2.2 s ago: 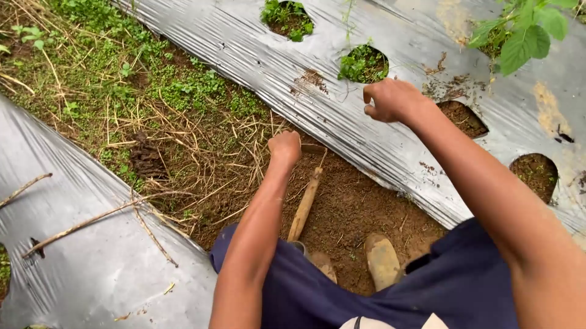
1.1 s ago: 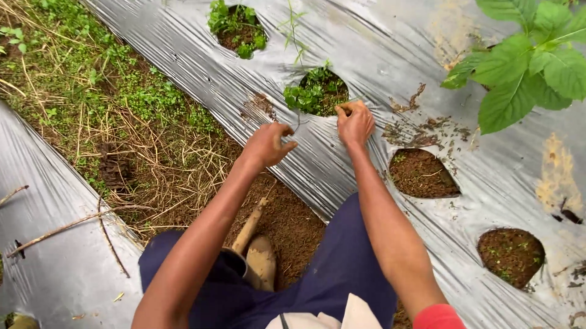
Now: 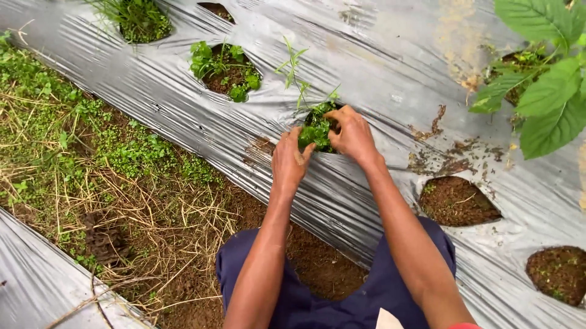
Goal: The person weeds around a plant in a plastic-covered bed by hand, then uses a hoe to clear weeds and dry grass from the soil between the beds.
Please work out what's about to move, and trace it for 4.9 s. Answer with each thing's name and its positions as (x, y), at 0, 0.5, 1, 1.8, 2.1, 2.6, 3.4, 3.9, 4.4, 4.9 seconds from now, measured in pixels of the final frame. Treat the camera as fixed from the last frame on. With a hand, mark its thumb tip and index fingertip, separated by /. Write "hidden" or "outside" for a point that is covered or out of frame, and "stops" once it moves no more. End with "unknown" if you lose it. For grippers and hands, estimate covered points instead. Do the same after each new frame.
bunch of green weeds with a long grass stem: (316, 131) (316, 132) (314, 132) (346, 122) (346, 123) (346, 110) (341, 116) (344, 112) (345, 115) (344, 124)
left hand: (315, 147)/(302, 132) (309, 150)/(309, 138) (297, 150)/(297, 142) (343, 142)/(340, 124) (333, 140)/(333, 129) (322, 146)/(321, 141) (326, 143)/(323, 130) (322, 140)/(324, 132) (337, 135)/(335, 124) (340, 139)/(339, 132)
right hand: (333, 132)/(326, 118) (331, 134)/(324, 126) (335, 126)/(331, 118) (346, 129)/(344, 124) (349, 129)/(345, 122) (348, 114)/(347, 111) (341, 124)/(342, 117) (338, 114)/(342, 112) (342, 118)/(342, 114) (335, 125)/(337, 122)

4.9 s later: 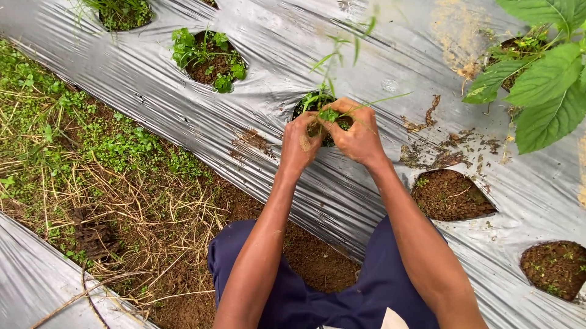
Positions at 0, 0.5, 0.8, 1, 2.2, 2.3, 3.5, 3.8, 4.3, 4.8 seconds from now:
bunch of green weeds with a long grass stem: (329, 115) (360, 93) (366, 90) (351, 98) (308, 116) (308, 113) (328, 99) (327, 98) (331, 94) (335, 91)
left hand: (327, 131)/(327, 123) (312, 136)/(317, 129) (309, 132)/(314, 119) (299, 124)/(302, 105) (299, 124)/(300, 121) (299, 121)/(302, 118) (305, 130)/(304, 117) (302, 129)/(302, 120) (306, 129)/(298, 113) (306, 134)/(308, 121)
right hand: (318, 117)/(321, 113) (352, 90)/(350, 91) (358, 90)/(356, 92) (343, 101)/(342, 97) (311, 130)/(305, 123) (313, 128)/(307, 121) (320, 103)/(324, 110) (316, 104)/(321, 112) (319, 101)/(322, 104) (325, 98)/(326, 97)

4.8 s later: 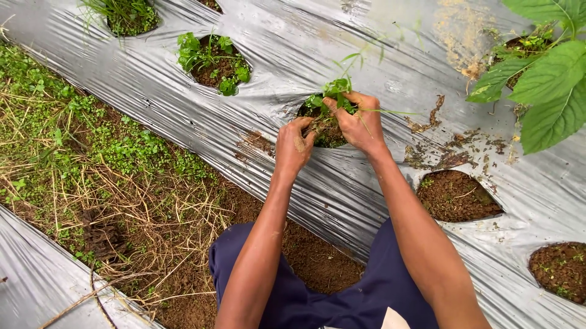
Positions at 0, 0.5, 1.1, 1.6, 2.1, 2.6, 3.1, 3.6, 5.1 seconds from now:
bunch of green weeds with a long grass stem: (338, 93) (363, 86) (322, 109) (319, 109) (335, 97) (326, 102) (315, 110) (342, 86) (361, 112)
left hand: (310, 136)/(312, 123) (322, 129)/(321, 122) (309, 114)/(312, 107) (303, 108)/(307, 102) (297, 114)/(300, 114) (304, 98)/(310, 126) (296, 103)/(300, 100) (307, 125)/(302, 109) (315, 131)/(311, 113)
right hand: (328, 100)/(329, 99) (345, 89)/(347, 87) (326, 121)/(326, 113) (315, 123)/(318, 116) (325, 105)/(326, 103) (314, 116)/(315, 112) (314, 122)/(316, 115) (330, 96)/(333, 92) (353, 127)/(354, 117)

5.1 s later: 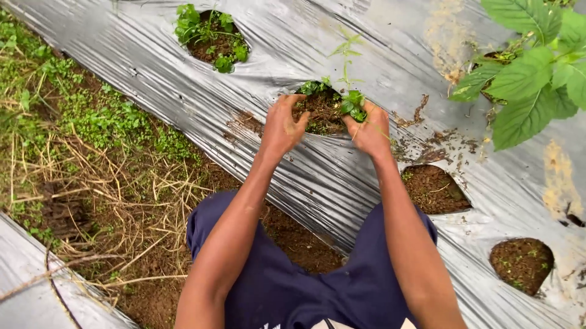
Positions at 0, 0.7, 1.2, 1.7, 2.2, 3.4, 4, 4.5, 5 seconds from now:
bunch of green weeds with a long grass stem: (353, 104) (340, 85) (339, 83) (328, 89) (333, 85) (339, 89) (336, 90) (337, 88) (326, 85)
left hand: (308, 117)/(305, 100) (305, 98)/(311, 83) (305, 92)/(307, 84) (318, 91)/(318, 81) (316, 100)/(312, 98) (311, 100)/(312, 99) (315, 96)/(313, 89) (312, 98)/(314, 91) (315, 109)/(314, 100)
right hand: (343, 117)/(345, 108) (341, 99)/(341, 92) (339, 96)/(340, 92) (326, 104)/(323, 98) (326, 100)/(333, 90) (336, 101)/(342, 93) (334, 100)/(340, 92) (335, 99)/(340, 92) (309, 94)/(325, 96)

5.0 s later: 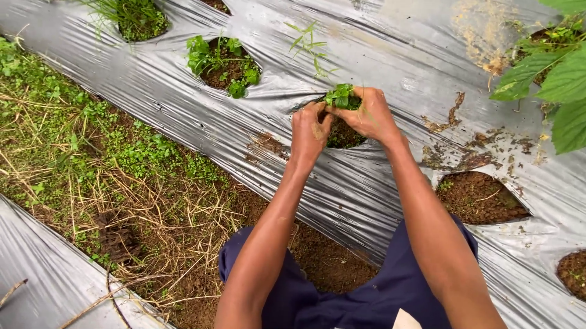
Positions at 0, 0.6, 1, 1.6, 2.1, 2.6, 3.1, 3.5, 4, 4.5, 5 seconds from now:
bunch of green weeds with a long grass stem: (342, 97) (365, 79) (357, 85) stops
left hand: (333, 123)/(331, 113) (331, 120)/(315, 103) (319, 146)/(324, 146) (324, 135)/(326, 130) (328, 140)/(331, 138) (332, 121)/(337, 117) (342, 142)/(344, 133) (335, 136)/(339, 129) (358, 144)/(356, 134) (348, 142)/(355, 132) (343, 140)/(351, 134)
right hand: (324, 109)/(342, 108) (352, 85)/(354, 87) (360, 93)/(362, 93) (354, 94)/(356, 94) (354, 98)/(353, 96) (361, 94)/(362, 94) stops

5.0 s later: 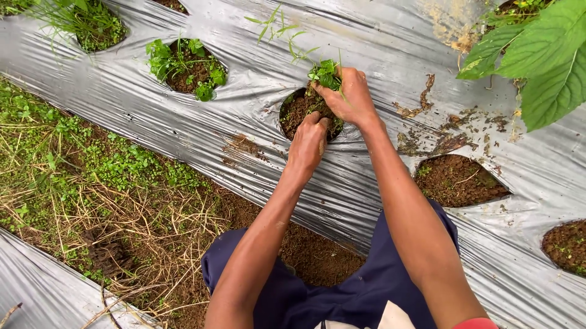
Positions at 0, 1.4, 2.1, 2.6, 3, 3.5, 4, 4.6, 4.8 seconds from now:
bunch of green weeds with a long grass stem: (326, 75) (311, 93) (314, 91) (313, 91) (305, 104) (308, 103) (316, 102) (313, 108) (313, 107)
left hand: (320, 133)/(327, 127) (306, 120)/(296, 84) (308, 140)/(303, 134) (310, 139)/(314, 138) (292, 117)/(290, 111) (283, 107)/(281, 92) (284, 136)/(286, 104) (284, 129)/(290, 124) (289, 129)/(296, 128)
right hand: (331, 87)/(329, 83) (324, 108)/(329, 104) (328, 103)/(331, 103) (329, 104)/(329, 103) (314, 127)/(316, 120) (321, 123)/(321, 117) (327, 113)/(328, 113) (330, 117)/(327, 116) (330, 119)/(328, 119)

